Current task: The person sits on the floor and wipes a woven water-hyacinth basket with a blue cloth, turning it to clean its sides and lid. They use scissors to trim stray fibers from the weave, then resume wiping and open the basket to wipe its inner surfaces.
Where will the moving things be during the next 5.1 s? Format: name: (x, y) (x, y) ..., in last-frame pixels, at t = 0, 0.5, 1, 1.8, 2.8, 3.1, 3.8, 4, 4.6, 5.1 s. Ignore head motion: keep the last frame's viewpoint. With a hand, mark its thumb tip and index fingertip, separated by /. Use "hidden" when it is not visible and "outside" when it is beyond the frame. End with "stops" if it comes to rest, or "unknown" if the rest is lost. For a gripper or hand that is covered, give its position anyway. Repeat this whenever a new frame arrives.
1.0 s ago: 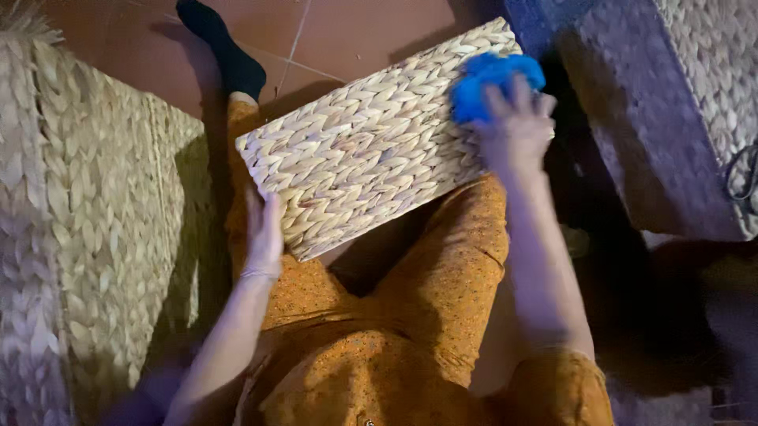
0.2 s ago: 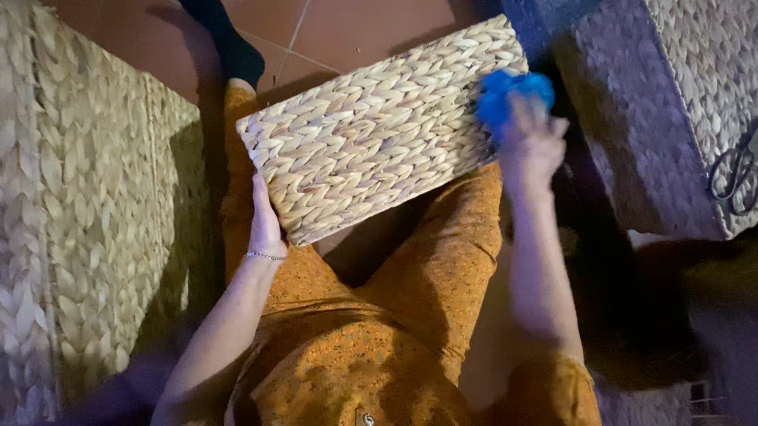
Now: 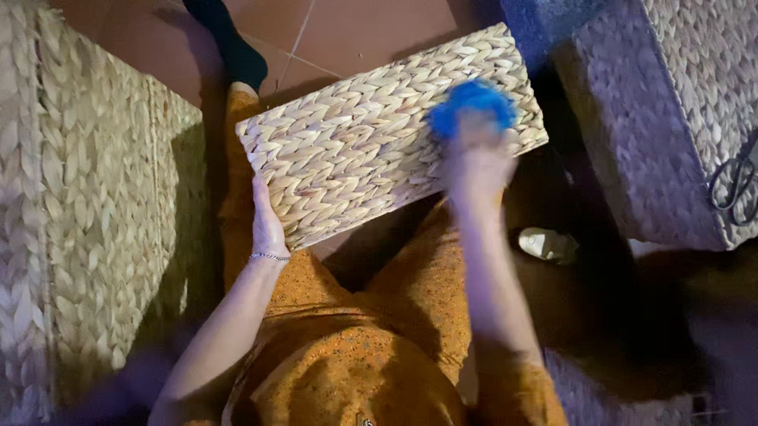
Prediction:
woven water-hyacinth basket: (388, 135) (389, 136) (396, 131) (399, 134) (384, 125) (375, 131) (371, 140) (369, 142) (341, 73) (346, 61)
blue cloth: (471, 110) (431, 123) (282, 146) (361, 131) (289, 214) (487, 128) (528, 143) (515, 147) (482, 82) (490, 103)
left hand: (256, 180)/(283, 172) (255, 186)/(284, 178) (262, 183)/(306, 172) (263, 184)/(294, 173) (242, 182)/(285, 171) (242, 180)/(270, 164) (262, 183)/(294, 168) (266, 181)/(299, 167) (225, 137)/(224, 138) (265, 142)/(245, 119)
right hand: (461, 132)/(466, 111) (445, 146)/(433, 123) (306, 185)/(280, 154) (359, 161)/(361, 129) (316, 242)/(294, 219) (496, 148)/(482, 126) (529, 140)/(536, 125) (521, 142)/(521, 130) (481, 80)/(497, 57) (488, 97)/(500, 78)

